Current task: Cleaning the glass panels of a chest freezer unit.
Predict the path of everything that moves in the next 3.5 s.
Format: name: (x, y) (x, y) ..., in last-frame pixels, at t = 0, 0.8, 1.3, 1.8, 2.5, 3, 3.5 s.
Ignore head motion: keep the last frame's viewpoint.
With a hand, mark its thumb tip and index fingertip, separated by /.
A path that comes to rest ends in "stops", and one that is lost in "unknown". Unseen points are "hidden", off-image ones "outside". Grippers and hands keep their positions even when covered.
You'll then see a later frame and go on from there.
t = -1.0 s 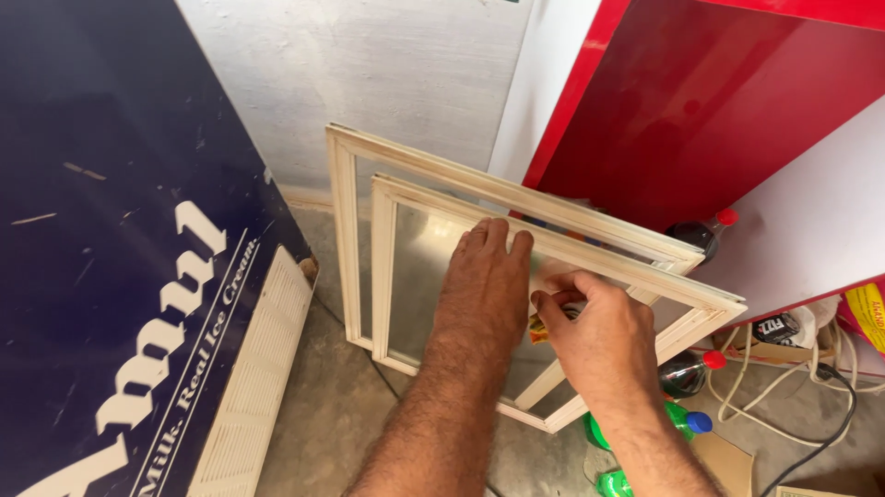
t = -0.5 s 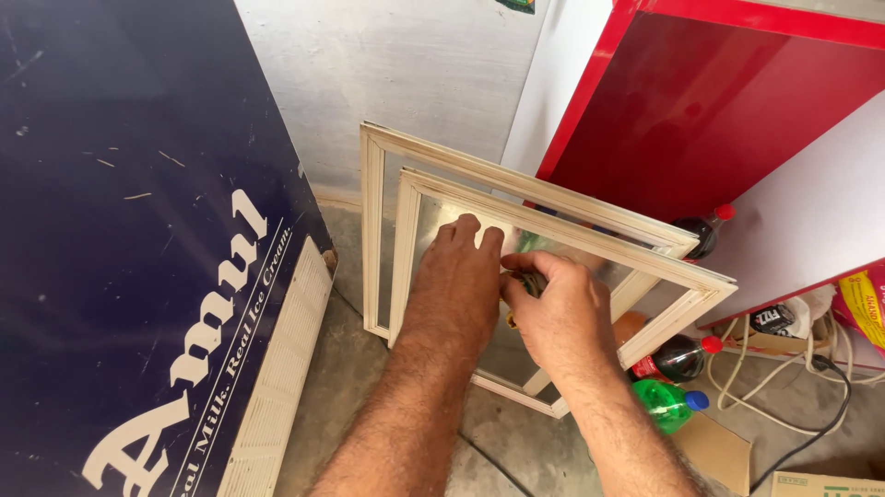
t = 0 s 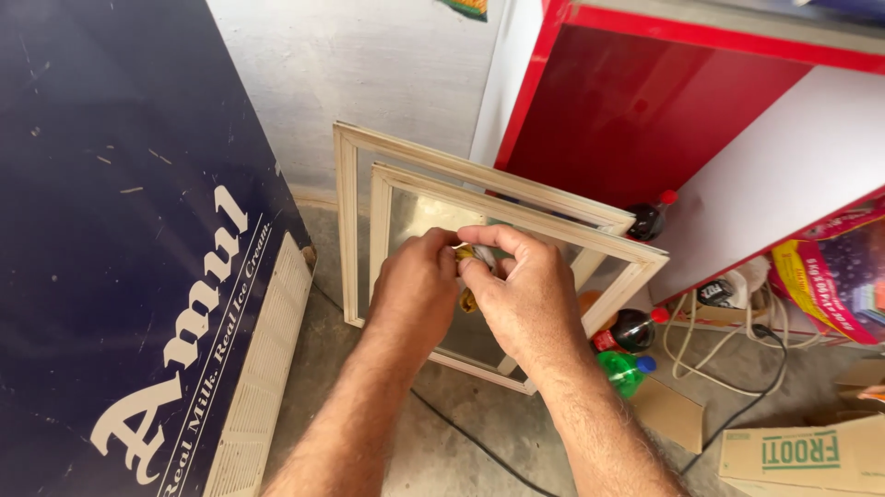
small yellow plastic packet: (469, 272) (329, 419) hidden outside outside hidden hidden
left hand: (448, 246)/(454, 245) (102, 237)/(178, 83) unknown

